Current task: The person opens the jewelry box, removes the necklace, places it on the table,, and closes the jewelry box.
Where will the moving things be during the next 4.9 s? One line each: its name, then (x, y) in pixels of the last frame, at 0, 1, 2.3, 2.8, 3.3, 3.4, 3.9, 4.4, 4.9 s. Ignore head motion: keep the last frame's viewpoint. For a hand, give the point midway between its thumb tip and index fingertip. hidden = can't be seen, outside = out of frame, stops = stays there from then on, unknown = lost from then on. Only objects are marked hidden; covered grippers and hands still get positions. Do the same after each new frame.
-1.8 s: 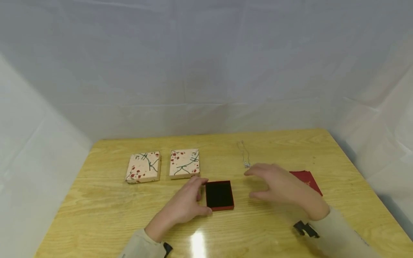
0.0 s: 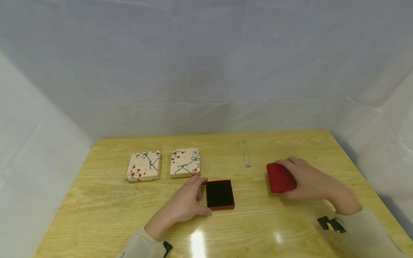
red box lid with gold lettering: (283, 177) (233, 184) (219, 193) (219, 195) (220, 196) (220, 195) (221, 195) (230, 176) (225, 159)
red box base with black lining: (220, 195) (219, 196) (219, 204) (220, 206) (221, 207) (221, 206) (222, 207) (230, 189) (225, 171)
right hand: (270, 177) (224, 182) (213, 190) (213, 193) (215, 192) (216, 192) (219, 191) (227, 173) (222, 158)

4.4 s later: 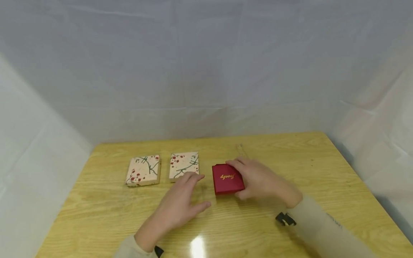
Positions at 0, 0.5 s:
red box lid with gold lettering: (228, 178) (223, 162)
red box base with black lining: (228, 191) (224, 174)
right hand: (225, 176) (220, 161)

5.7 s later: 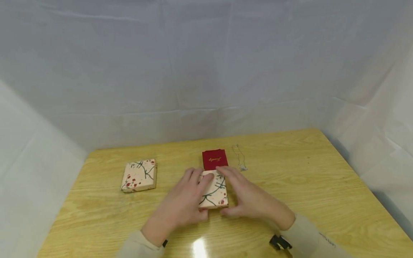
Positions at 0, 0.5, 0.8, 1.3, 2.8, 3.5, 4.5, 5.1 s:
cream floral box lid: (212, 189) (218, 190) (219, 190) (218, 187) (221, 189) (221, 190) (222, 187) (223, 187)

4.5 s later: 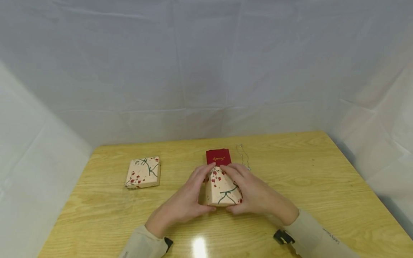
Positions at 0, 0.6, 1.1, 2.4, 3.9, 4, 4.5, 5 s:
cream floral box lid: (225, 186) (227, 186) (229, 187) (255, 180) (293, 192) (295, 194) (298, 196) (298, 196)
cream floral box base: (208, 193) (209, 193) (210, 194) (222, 196) (221, 202) stops
left hand: (210, 184) (210, 184) (210, 184) (211, 191) (207, 199) stops
right hand: (218, 185) (219, 185) (221, 185) (246, 181) (286, 188) (287, 190) (289, 192) (288, 194)

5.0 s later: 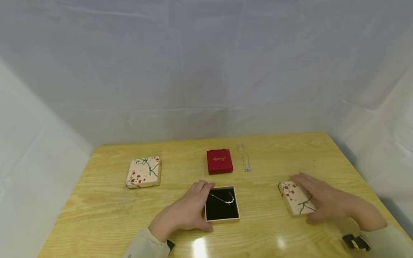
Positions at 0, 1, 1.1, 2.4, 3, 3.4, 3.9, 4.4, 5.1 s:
right hand: (288, 195) (249, 181) (245, 182) (225, 193) (227, 192) (227, 191) (227, 193) (227, 195) (225, 189)

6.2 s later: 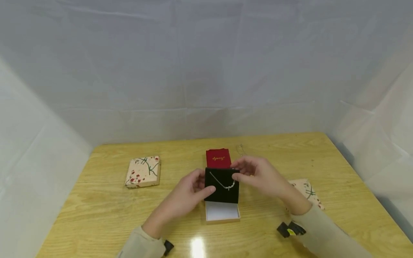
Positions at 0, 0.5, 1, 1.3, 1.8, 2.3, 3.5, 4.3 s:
black foam necklace insert: (222, 186) (220, 187) (218, 185) (217, 187) (217, 188) (220, 190) (222, 193) (224, 199)
silver necklace with curved pendant: (226, 186) (224, 187) (223, 187) (221, 186) (221, 186) (219, 183) (217, 176) (215, 173)
left hand: (208, 181) (206, 182) (205, 181) (206, 179) (207, 179) (209, 182) (211, 188) (213, 192)
right hand: (226, 172) (224, 170) (222, 186) (220, 187) (219, 184) (218, 179) (213, 169) (210, 165)

